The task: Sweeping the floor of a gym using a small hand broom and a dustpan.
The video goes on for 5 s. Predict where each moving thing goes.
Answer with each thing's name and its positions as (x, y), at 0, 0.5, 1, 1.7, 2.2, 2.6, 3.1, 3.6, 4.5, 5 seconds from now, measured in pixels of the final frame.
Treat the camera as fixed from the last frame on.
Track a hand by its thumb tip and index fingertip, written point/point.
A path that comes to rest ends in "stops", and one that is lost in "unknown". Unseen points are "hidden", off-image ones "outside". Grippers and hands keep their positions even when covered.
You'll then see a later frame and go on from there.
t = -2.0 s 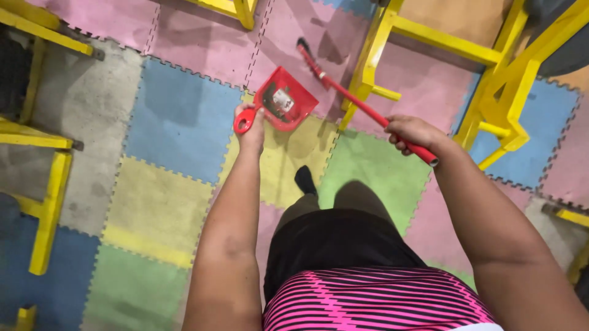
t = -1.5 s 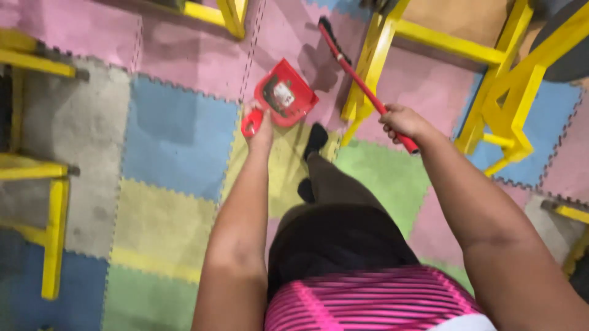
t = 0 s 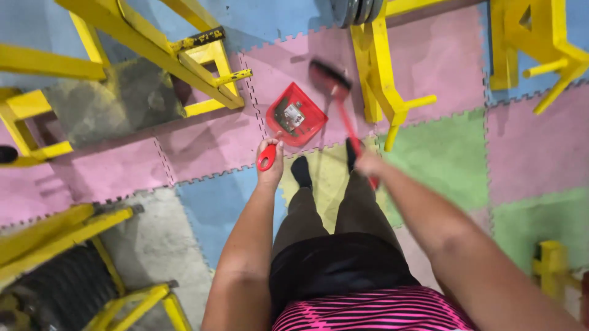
red long-handled dustpan: (294, 117) (293, 121) (294, 137) (272, 96) (265, 99) (266, 96) (262, 111) (260, 122) (256, 127) (227, 158)
red broom with black bristles: (346, 118) (367, 135) (333, 173) (318, 107) (343, 90) (324, 105) (305, 14) (315, 98) (305, 84) (299, 70)
left hand: (282, 144)/(277, 143) (281, 142)/(276, 136) (275, 148)/(271, 146) (264, 122)/(259, 120) (263, 118)/(259, 115) (256, 125)/(252, 121) (258, 162)/(254, 164) (259, 158)/(255, 158) (252, 164)/(247, 167) (221, 187)/(217, 192)
right hand: (361, 161)/(362, 151) (381, 181)/(378, 170) (356, 218)/(357, 196) (330, 148)/(330, 149) (355, 139)/(356, 131) (358, 141)/(352, 130) (332, 51)/(333, 44) (370, 106)/(356, 91) (364, 82)/(343, 73) (329, 101)/(335, 99)

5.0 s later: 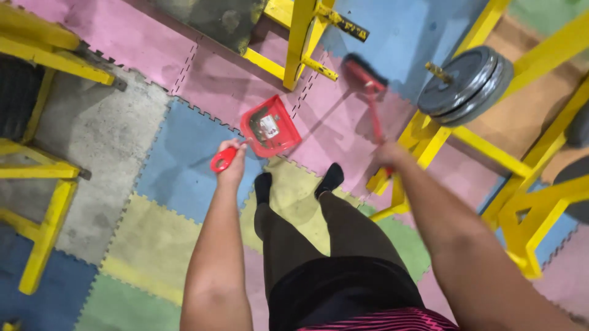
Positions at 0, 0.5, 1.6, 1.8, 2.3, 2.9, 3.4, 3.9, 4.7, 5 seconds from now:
red long-handled dustpan: (269, 129) (249, 129) (258, 153) (271, 171) (271, 180) (211, 135) (198, 120) (183, 108) (142, 107) (129, 105)
red broom with black bristles: (375, 115) (331, 176) (350, 235) (338, 232) (311, 257) (296, 216) (250, 190) (233, 163) (238, 136) (179, 119)
left hand: (242, 146)/(235, 147) (229, 138)/(223, 136) (221, 162)/(216, 161) (247, 177)/(244, 175) (236, 174)/(232, 171) (182, 141)/(178, 137) (164, 123)/(158, 120) (146, 110)/(139, 105) (93, 131)/(82, 130) (102, 131)/(92, 130)
right hand: (375, 157)/(379, 159) (352, 235)/(356, 216) (345, 279)/(350, 265) (320, 266)/(322, 258) (312, 319)/(321, 298) (274, 245)/(275, 243) (238, 245)/(251, 228) (214, 203)/(223, 197) (219, 157)/(220, 155) (161, 153)/(168, 145)

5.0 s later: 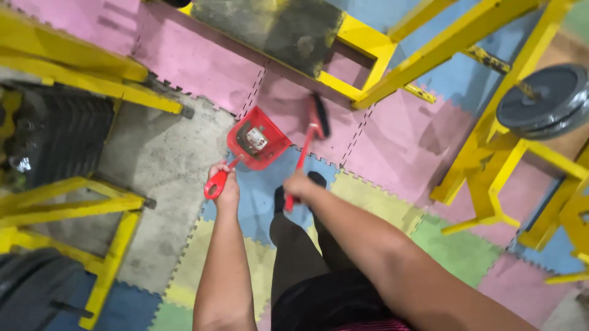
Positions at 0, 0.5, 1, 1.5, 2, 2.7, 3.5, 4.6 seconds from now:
red long-handled dustpan: (257, 141) (243, 130) (187, 67) (170, 56) (160, 52) (133, 88) (136, 92) (143, 140)
red broom with black bristles: (305, 151) (349, 161) (373, 173) (213, 120) (273, 145) (159, 52) (227, 88) (222, 67)
left hand: (232, 168)/(226, 168) (206, 158)/(198, 156) (164, 72)/(158, 78) (160, 50)/(159, 57) (155, 69)/(149, 67) (125, 132)/(117, 135) (155, 113)/(149, 114) (154, 179)/(148, 181)
right hand: (291, 186)/(293, 177) (388, 205)/(384, 187) (373, 191)/(374, 197) (222, 155)/(228, 144) (260, 179)/(267, 172) (194, 94)/(199, 82) (263, 97)/(249, 85) (246, 89)/(250, 85)

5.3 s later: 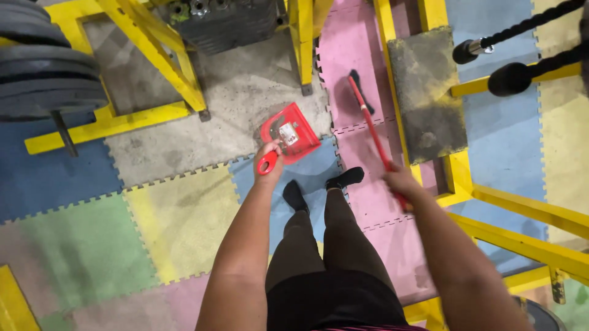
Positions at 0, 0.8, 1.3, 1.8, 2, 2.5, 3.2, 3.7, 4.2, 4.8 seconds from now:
red long-handled dustpan: (289, 135) (238, 126) (220, 122) (217, 125) (208, 128) (171, 142) (163, 144) stops
red broom with black bristles: (376, 140) (290, 110) (270, 94) (274, 96) (272, 114) (239, 103) (246, 104) (250, 124) (226, 125) (215, 118)
left hand: (279, 154)/(277, 150) (212, 172)/(206, 173) (210, 169)/(206, 170) (204, 168)/(199, 168) (190, 168)/(184, 171) (151, 186)/(145, 189) (147, 183)/(142, 183) (146, 184)/(140, 186) (150, 178)/(145, 178) (151, 177)/(144, 177)
right hand: (381, 181)/(383, 166) (322, 147)/(314, 125) (303, 130)/(297, 108) (296, 130)/(290, 108) (294, 150)/(293, 128) (236, 147)/(239, 139) (246, 142)/(254, 128) (259, 169)/(264, 149) (231, 167)/(237, 145) (236, 156)/(234, 135)

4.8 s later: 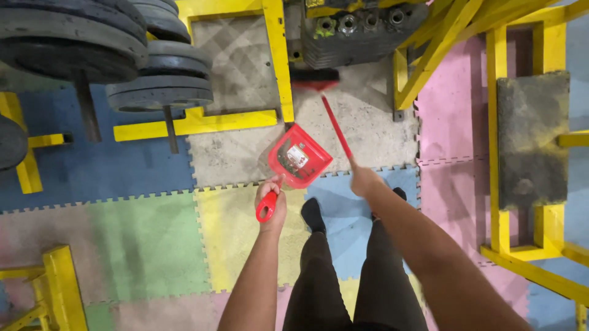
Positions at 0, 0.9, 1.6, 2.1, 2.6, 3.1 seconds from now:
red long-handled dustpan: (298, 158) (295, 165) (273, 162) (267, 160) (268, 159) (243, 167)
red broom with black bristles: (340, 135) (373, 174) (340, 188) (388, 185) (327, 220) (333, 210)
left hand: (280, 191)/(278, 191) (272, 189)/(270, 192) (260, 183)/(259, 185) (261, 182)/(260, 183) (250, 181)/(250, 177) (235, 186)/(232, 186)
right hand: (359, 179)/(355, 156) (409, 218)/(400, 194) (348, 232)/(350, 209) (379, 226)/(386, 210) (345, 277)/(346, 251) (339, 256)/(343, 235)

